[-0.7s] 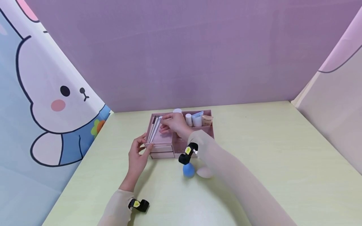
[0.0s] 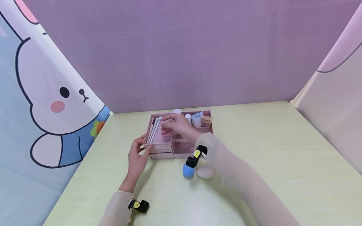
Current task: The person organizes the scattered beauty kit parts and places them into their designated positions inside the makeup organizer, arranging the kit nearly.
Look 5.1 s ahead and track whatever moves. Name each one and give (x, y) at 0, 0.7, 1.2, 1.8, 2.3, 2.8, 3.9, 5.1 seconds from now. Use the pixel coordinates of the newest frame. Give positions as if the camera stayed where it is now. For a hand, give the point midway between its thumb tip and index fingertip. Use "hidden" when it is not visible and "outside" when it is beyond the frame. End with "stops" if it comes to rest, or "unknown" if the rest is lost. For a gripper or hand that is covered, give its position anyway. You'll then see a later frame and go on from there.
pale blue makeup brush with small head: (226, 173) (226, 173) (226, 173) (226, 173) (226, 173) (227, 171) (229, 169) (211, 150)
right hand: (160, 122) (177, 130) (192, 139) (209, 153) (219, 161) (221, 164) (224, 164) (208, 146)

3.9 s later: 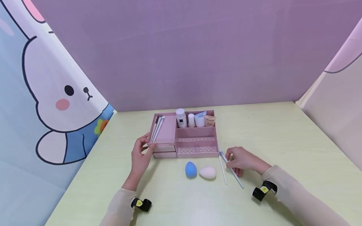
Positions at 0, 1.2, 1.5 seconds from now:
pale blue makeup brush with small head: (232, 170) (215, 150) hidden
right hand: (227, 165) (210, 146) unknown

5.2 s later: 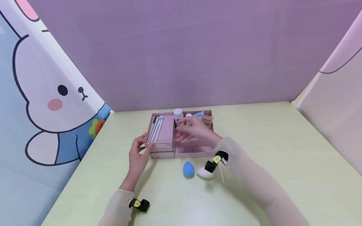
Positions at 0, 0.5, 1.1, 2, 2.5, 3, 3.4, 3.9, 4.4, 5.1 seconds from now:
white makeup brush with brown tip: (221, 171) (221, 171) (221, 171) (221, 167) (227, 160) (227, 159) (224, 156) (215, 150) (198, 143) (178, 135)
right hand: (176, 126) (192, 138) (209, 153) (217, 163) (224, 161) (225, 159) (223, 156) (213, 151) (197, 143) (176, 135)

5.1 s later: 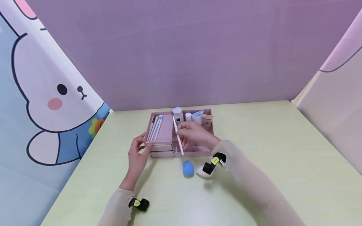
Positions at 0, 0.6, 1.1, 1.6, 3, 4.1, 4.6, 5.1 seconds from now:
white makeup brush with brown tip: (178, 134) (166, 125) (167, 120) (161, 127) stops
blue makeup sponge: (188, 169) (188, 169) (188, 169) (188, 169) (188, 169) (188, 170) (186, 168) (185, 162)
right hand: (175, 134) (164, 126) (164, 121) (162, 125) (177, 146) (184, 168) (186, 166) (187, 160)

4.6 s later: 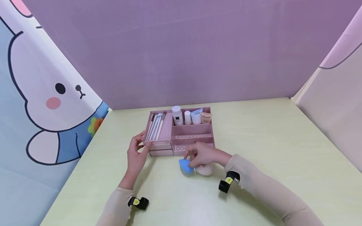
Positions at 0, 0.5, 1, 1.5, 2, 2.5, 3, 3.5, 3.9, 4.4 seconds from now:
blue makeup sponge: (186, 166) (185, 160) (183, 148) (183, 144) (183, 145) stops
right hand: (186, 164) (187, 158) (184, 147) (183, 142) (184, 144) (186, 146) (189, 145) (197, 149) (202, 159) (205, 168)

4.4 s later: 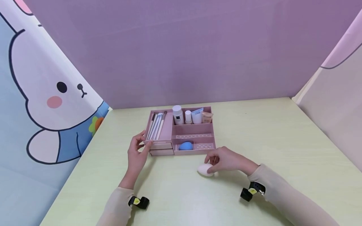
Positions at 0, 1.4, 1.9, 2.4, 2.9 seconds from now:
pale pink makeup sponge: (206, 169) (205, 150) (204, 144) stops
right hand: (206, 169) (205, 150) (204, 144) stops

